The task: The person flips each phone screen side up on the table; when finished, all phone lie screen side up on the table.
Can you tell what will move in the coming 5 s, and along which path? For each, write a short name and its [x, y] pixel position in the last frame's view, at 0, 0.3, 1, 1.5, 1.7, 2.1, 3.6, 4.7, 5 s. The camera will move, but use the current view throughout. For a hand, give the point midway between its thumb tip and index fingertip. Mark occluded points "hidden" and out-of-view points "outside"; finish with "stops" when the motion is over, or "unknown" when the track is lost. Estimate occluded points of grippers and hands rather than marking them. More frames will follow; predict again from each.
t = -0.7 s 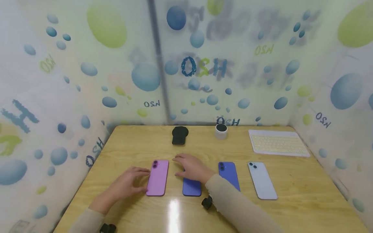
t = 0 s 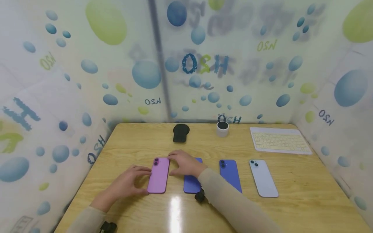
pink phone: [159, 175] [159, 175] [159, 175] [158, 174] [157, 174] [155, 173] [148, 173] [146, 173] [145, 175]
left hand: [147, 183] [147, 182] [148, 183] [147, 182] [147, 182] [147, 182] [140, 174] [133, 178] [133, 180]
right hand: [165, 165] [163, 166] [162, 167] [161, 165] [160, 164] [157, 162] [145, 161] [150, 166] [150, 167]

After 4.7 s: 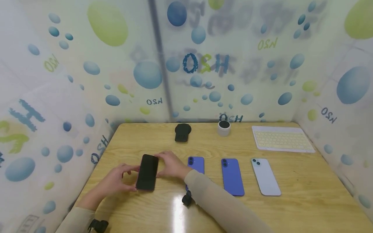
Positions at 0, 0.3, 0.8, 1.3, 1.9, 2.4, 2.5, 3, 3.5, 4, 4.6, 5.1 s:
left hand: [136, 178] [135, 179] [135, 181] [135, 182] [147, 177] [167, 176] [170, 177] [180, 181] [185, 180] stops
right hand: [152, 165] [152, 167] [152, 167] [153, 167] [178, 162] [195, 164] [196, 164] [200, 166] [200, 167] [199, 168] [199, 165] [197, 165]

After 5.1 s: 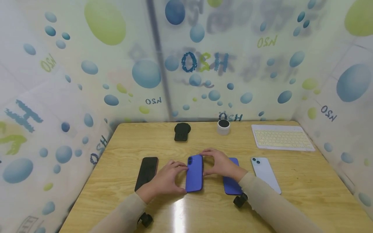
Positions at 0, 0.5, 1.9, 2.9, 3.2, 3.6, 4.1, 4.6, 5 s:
blue phone: [195, 173] [193, 173] [186, 172] [182, 172] [181, 173] stops
left hand: [185, 180] [186, 180] [181, 175] [174, 175] [170, 177] [167, 178] [167, 179] [170, 174] [188, 175]
right hand: [197, 164] [194, 162] [182, 162] [184, 166] [183, 167] [182, 167] [182, 167] [195, 164] [215, 162]

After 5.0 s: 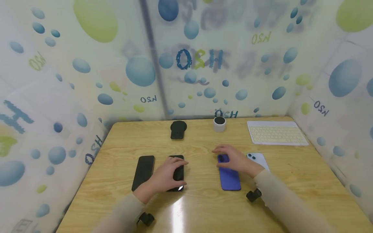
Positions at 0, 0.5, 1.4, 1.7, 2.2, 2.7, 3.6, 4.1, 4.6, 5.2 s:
blue phone: [229, 173] [229, 173] [229, 173] [229, 173] [231, 172] [230, 172] [226, 168] [225, 167] [222, 168] [218, 169]
left hand: [184, 173] [203, 175] [216, 178] [218, 178] [219, 178] [218, 178] [217, 178] [217, 177] [218, 172] [215, 171]
right hand: [212, 159] [228, 158] [233, 164] [231, 165] [231, 165] [231, 163] [227, 160] [223, 158] [219, 158] [217, 160]

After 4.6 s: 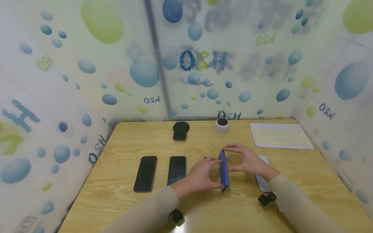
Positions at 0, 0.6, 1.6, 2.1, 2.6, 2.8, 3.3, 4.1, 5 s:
blue phone: [224, 170] [220, 170] [215, 172] [213, 173] [212, 170] stops
left hand: [221, 173] [217, 173] [204, 177] [202, 179] [206, 175] [212, 175] [236, 179] [254, 179] [256, 180]
right hand: [222, 160] [220, 161] [217, 165] [216, 166] [227, 163] [242, 160] [268, 160] [265, 163] [264, 164]

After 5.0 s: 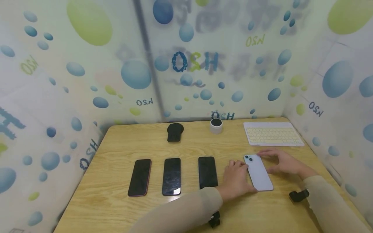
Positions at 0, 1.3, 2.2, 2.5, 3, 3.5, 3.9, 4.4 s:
pale blue phone: [258, 172] [255, 169] [250, 167] [249, 168] [248, 169] [244, 170] stops
left hand: [250, 179] [249, 178] [252, 171] [251, 170] [247, 172] [242, 172] [235, 176] [235, 178]
right hand: [258, 163] [254, 157] [249, 156] [247, 156] [246, 156] [245, 161] stops

